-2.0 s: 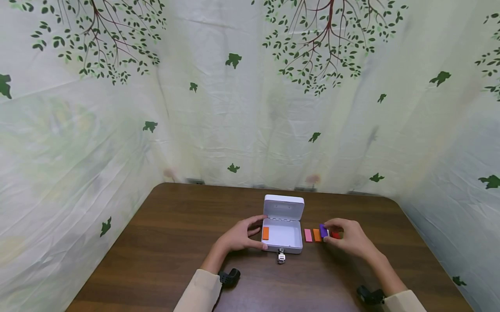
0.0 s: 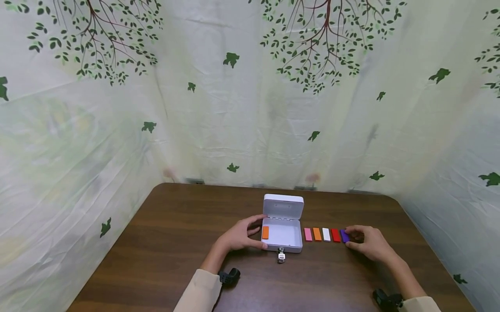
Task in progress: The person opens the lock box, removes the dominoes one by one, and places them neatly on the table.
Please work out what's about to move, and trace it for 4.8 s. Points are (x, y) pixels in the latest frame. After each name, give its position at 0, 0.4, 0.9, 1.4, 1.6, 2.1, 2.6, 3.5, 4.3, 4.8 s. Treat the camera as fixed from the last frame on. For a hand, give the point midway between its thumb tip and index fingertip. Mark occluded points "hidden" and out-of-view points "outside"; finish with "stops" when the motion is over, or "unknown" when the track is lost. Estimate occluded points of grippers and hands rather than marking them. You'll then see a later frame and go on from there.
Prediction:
right hand: (338, 239) (339, 236) (332, 230) (311, 225) (303, 224) (288, 224) (275, 226) (259, 231) (258, 235) (260, 235)

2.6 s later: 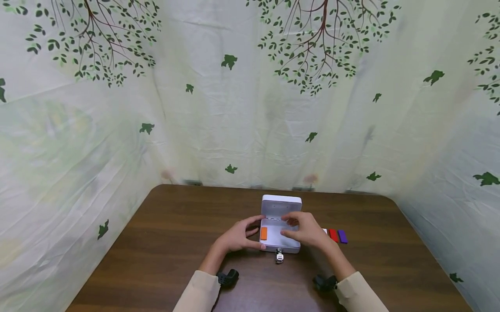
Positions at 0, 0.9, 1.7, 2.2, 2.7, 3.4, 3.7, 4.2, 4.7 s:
orange domino: (263, 233) (263, 233) (264, 234) (266, 234) (271, 232) (286, 229) (297, 228) (316, 225) (333, 228)
right hand: (274, 227) (257, 232) (256, 236) (258, 236) (264, 234) (279, 231) (290, 230) (309, 227) (326, 229)

